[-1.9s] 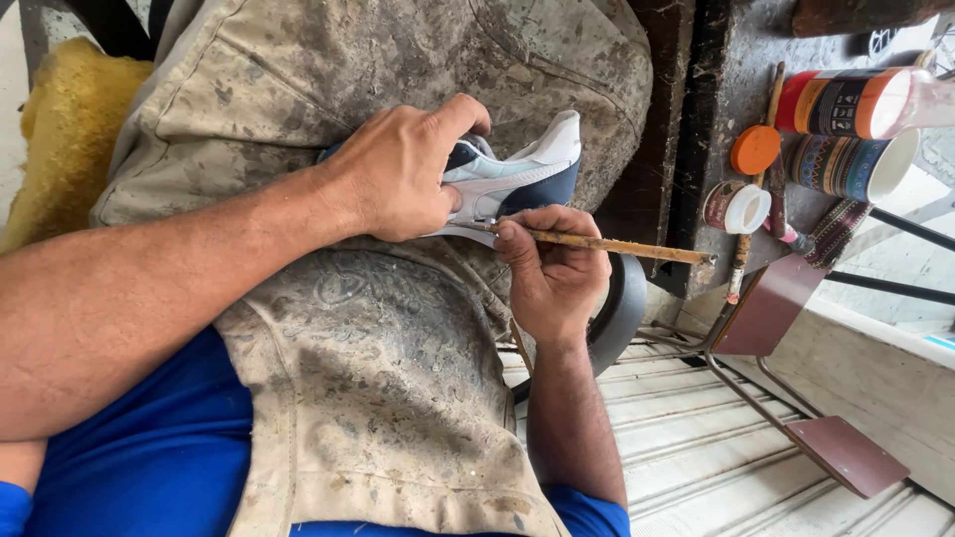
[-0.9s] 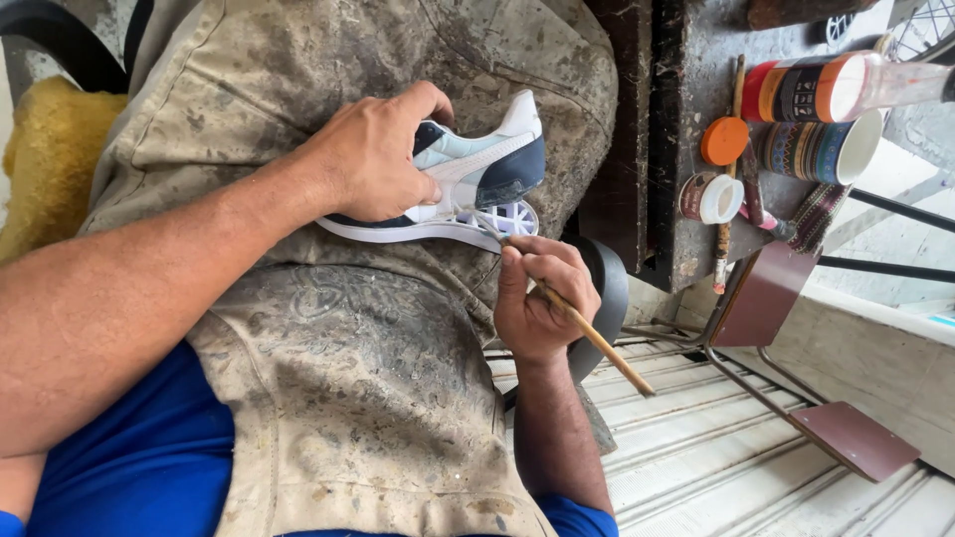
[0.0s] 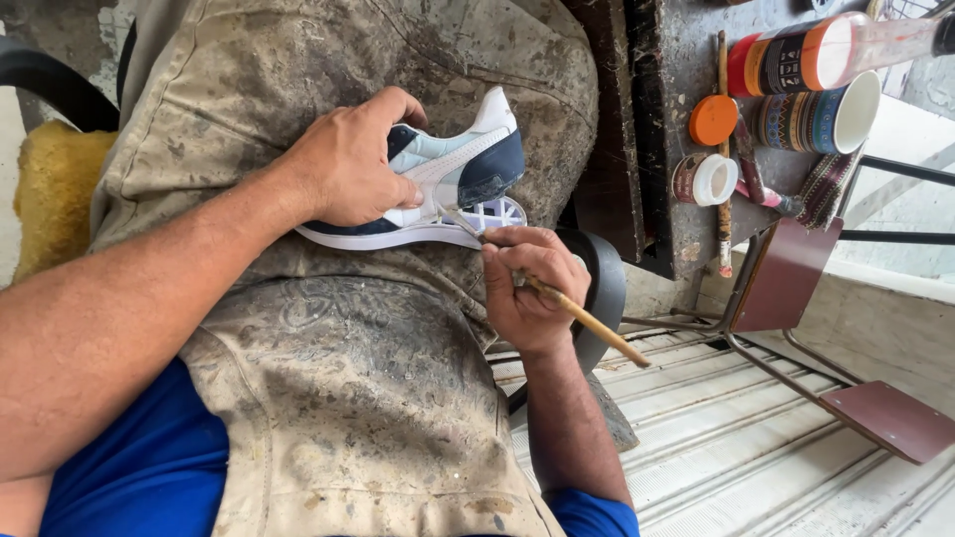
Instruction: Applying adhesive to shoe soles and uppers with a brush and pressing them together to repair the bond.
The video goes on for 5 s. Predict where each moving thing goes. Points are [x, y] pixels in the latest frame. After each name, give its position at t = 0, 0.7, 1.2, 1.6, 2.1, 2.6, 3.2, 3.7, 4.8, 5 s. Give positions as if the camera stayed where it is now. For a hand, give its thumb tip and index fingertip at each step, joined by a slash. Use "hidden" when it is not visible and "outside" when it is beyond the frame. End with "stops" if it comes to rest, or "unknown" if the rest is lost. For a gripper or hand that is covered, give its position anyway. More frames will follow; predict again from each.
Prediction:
white and navy sneaker: [428, 182] [428, 183] [433, 200] [431, 200] [434, 198] [431, 197] [414, 203] [433, 201] [434, 208] [432, 208]
wooden-handled glue brush: [549, 292] [556, 281] [556, 241] [538, 231] [576, 287] [819, 299] [811, 231] [776, 244] [599, 291] [591, 291]
left hand: [416, 199]/[418, 125] [418, 202]/[420, 128] [414, 217]/[423, 152] [412, 213]/[422, 153] [418, 215]/[425, 147] [450, 198]/[447, 137] [450, 180]/[421, 177] [465, 174]/[430, 176] stops
right hand: [487, 247]/[502, 262] [485, 244]/[498, 258] [471, 234]/[498, 228] [450, 231]/[475, 226] [507, 242]/[529, 257] [777, 249]/[792, 258] [770, 198]/[783, 202] [764, 235]/[780, 231] [555, 249]/[565, 259] [545, 250]/[555, 263]

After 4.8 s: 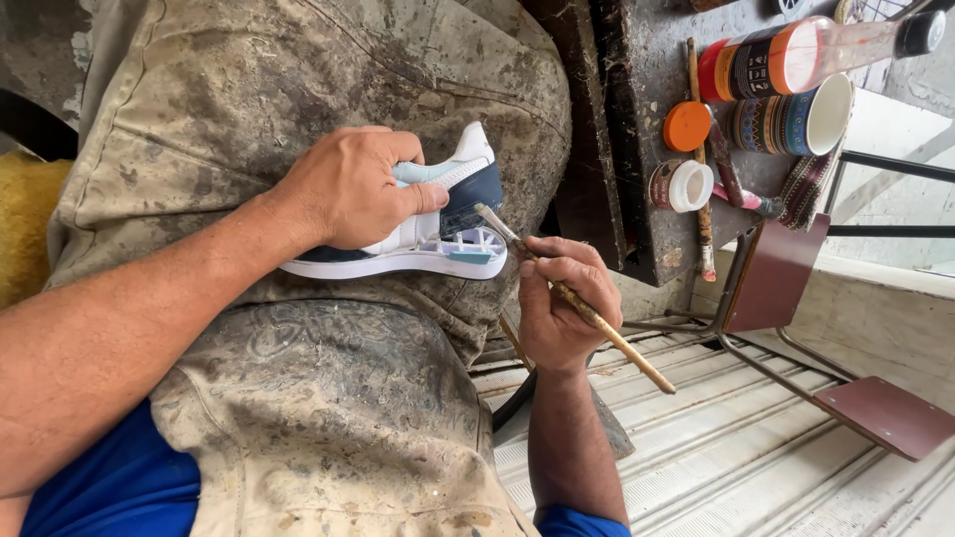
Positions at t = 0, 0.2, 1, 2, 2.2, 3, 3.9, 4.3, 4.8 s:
wooden-handled glue brush: [575, 301] [566, 302] [555, 310] [576, 304] [584, 315] [555, 312] [566, 321] [555, 313] [579, 315]
right hand: [528, 260]/[539, 270] [517, 262]/[529, 275] [506, 260]/[514, 275] [528, 253]/[534, 269] [527, 259]/[532, 277] [499, 262]/[506, 279] [510, 262]/[514, 282] [508, 255]/[510, 273] [524, 258]/[530, 276]

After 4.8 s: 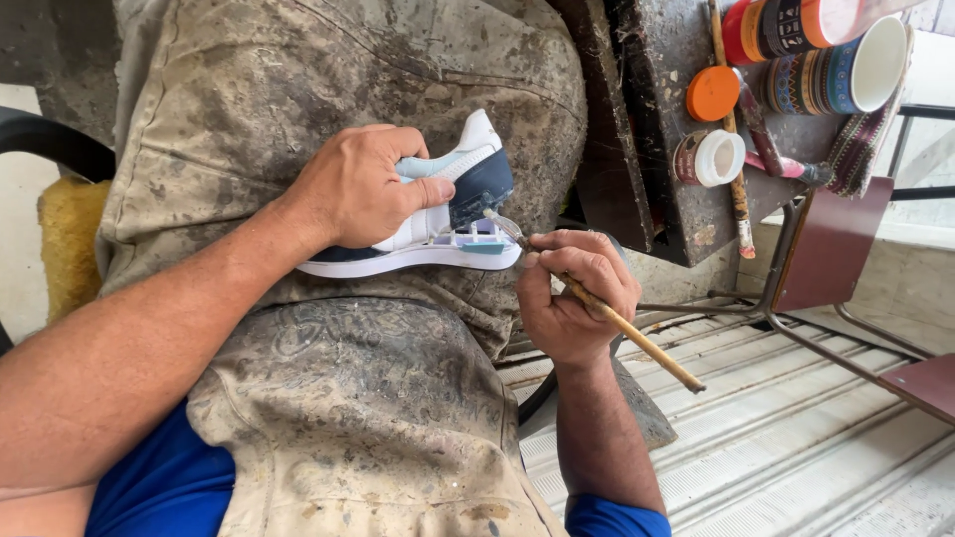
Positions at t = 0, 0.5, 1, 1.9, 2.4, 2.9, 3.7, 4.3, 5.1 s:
white and navy sneaker: [418, 213] [419, 215] [420, 218] [417, 214] [414, 212] [414, 211] [424, 216] [445, 219] [462, 222]
wooden-handled glue brush: [594, 301] [593, 298] [596, 293] [571, 290] [558, 276] [562, 276] [612, 268] [849, 295] [809, 220]
left hand: [448, 182]/[417, 181] [448, 181]/[416, 183] [445, 184]/[414, 183] [446, 180]/[415, 179] [442, 178]/[411, 174] [444, 176]/[410, 174] [438, 179]/[405, 177] [449, 209]/[439, 188] [508, 192]/[523, 145]
right hand: [534, 246]/[541, 264] [533, 241]/[541, 263] [541, 240]/[549, 258] [504, 251]/[519, 268] [485, 250]/[501, 264] [492, 242]/[506, 258] [566, 220]/[573, 238] [805, 251]/[823, 256] [787, 195]/[794, 201]

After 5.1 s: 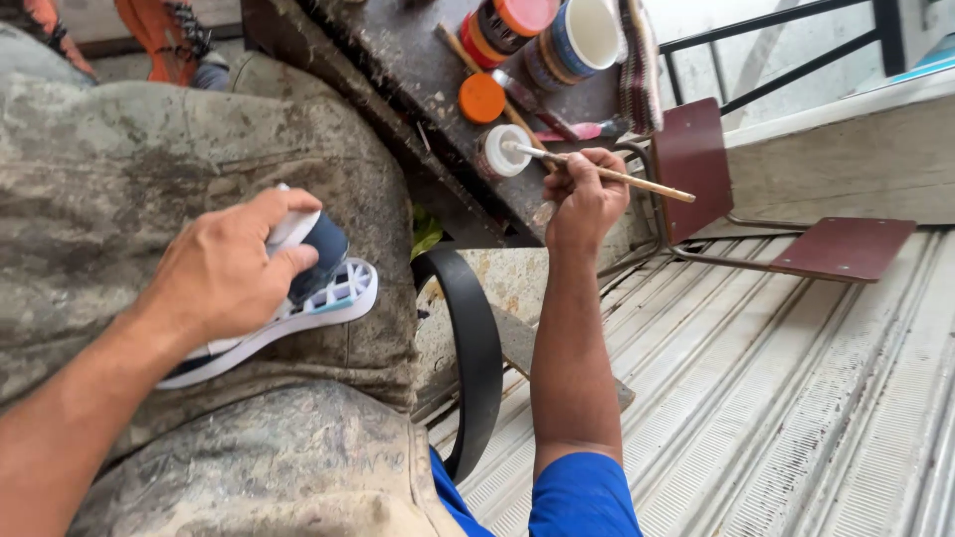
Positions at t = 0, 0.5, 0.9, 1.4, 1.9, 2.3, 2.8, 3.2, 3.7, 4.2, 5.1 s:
white and navy sneaker: [276, 298] [263, 298] [261, 296] [260, 296] [260, 295] [258, 298] [259, 297] [258, 297] [261, 296] [257, 289] [261, 282]
wooden-handled glue brush: [600, 172] [509, 255] [443, 266] [445, 257] [447, 250] [445, 250] [439, 260] [442, 259] [446, 264] [426, 286] [435, 269]
left hand: [307, 254]/[312, 206] [289, 234]/[288, 191] [283, 233]/[283, 192] [279, 230]/[280, 192] [279, 230]/[279, 193] [279, 232]/[279, 194] [279, 230]/[279, 196] [278, 231]/[279, 195] [280, 231]/[279, 194] [278, 215]/[277, 180] [295, 215]/[291, 177]
right hand: [574, 158]/[581, 160] [473, 263]/[489, 254] [392, 268]/[407, 265] [394, 253]/[409, 254] [401, 244]/[413, 239] [400, 241]/[413, 238] [388, 253]/[402, 249] [393, 251]/[406, 249] [392, 252]/[406, 252] [364, 272]/[380, 274] [381, 250]/[394, 254]

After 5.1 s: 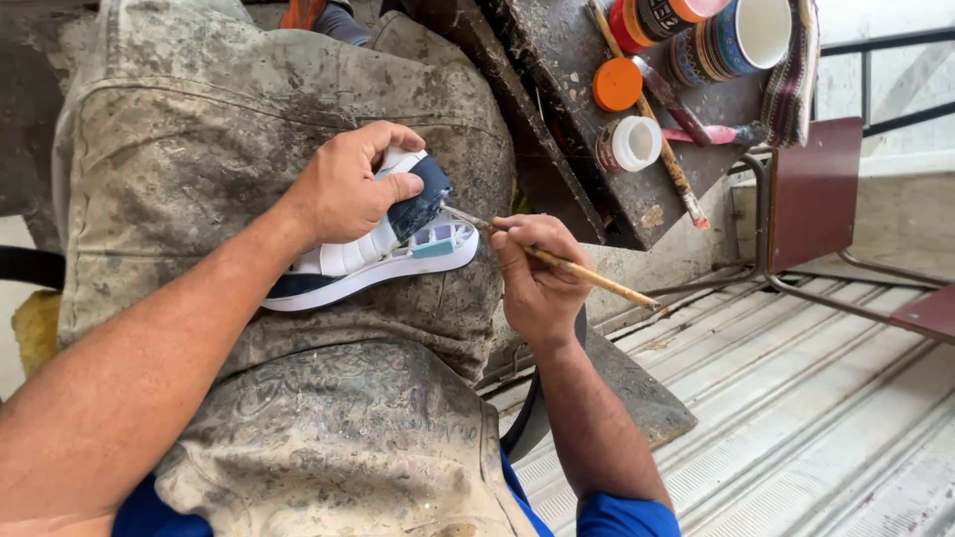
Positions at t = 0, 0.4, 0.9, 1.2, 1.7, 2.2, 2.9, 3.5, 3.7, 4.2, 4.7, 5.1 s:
white and navy sneaker: [376, 240] [373, 244] [361, 240] [328, 251] [322, 260] [329, 260] [263, 378] [247, 397] [238, 400] [237, 415] stops
wooden-handled glue brush: [549, 258] [542, 247] [539, 223] [479, 243] [463, 252] [465, 250] [431, 448] [412, 495] [407, 495] [397, 529] [406, 535] [410, 470]
left hand: [418, 182]/[420, 144] [413, 181]/[417, 145] [405, 196]/[408, 146] [347, 250]/[339, 153] [323, 253]/[307, 181] [332, 295]/[325, 203] [268, 469]/[244, 390] [255, 484]/[256, 459] [270, 493]/[255, 464] [299, 491]/[277, 448] [307, 489]/[270, 422] [247, 506]/[168, 299]
right hand: [499, 230]/[511, 236] [499, 224]/[510, 228] [482, 266]/[493, 220] [409, 278]/[424, 186] [391, 282]/[411, 186] [387, 293]/[419, 181] [322, 461]/[388, 351] [326, 463]/[342, 412] [328, 461]/[330, 410] [332, 487]/[343, 443] [345, 463]/[331, 457] [317, 462]/[324, 378]

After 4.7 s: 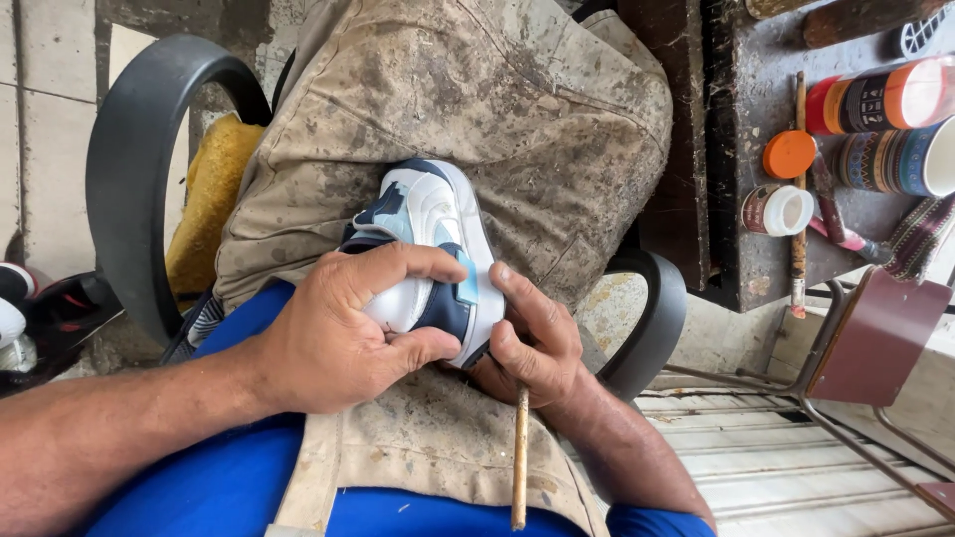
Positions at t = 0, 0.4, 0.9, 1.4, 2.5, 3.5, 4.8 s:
white and navy sneaker: [427, 261] [462, 250] [502, 168] [509, 168] [479, 147] [479, 149] [455, 117]
wooden-handled glue brush: [522, 425] [577, 364] [659, 181] [631, 202] [612, 147] [606, 131] [582, 64]
left hand: [459, 349]/[460, 279] [444, 329]/[469, 135] [498, 174]/outside [510, 176]/[567, 1] [534, 90]/outside [488, 154]/[533, 32] [475, 93]/outside
right hand: [472, 350]/[497, 330] [482, 330]/[553, 254] [560, 194]/[613, 106] [551, 202]/[613, 109] [544, 149]/[588, 77] [538, 141]/[579, 75] [506, 90]/outside

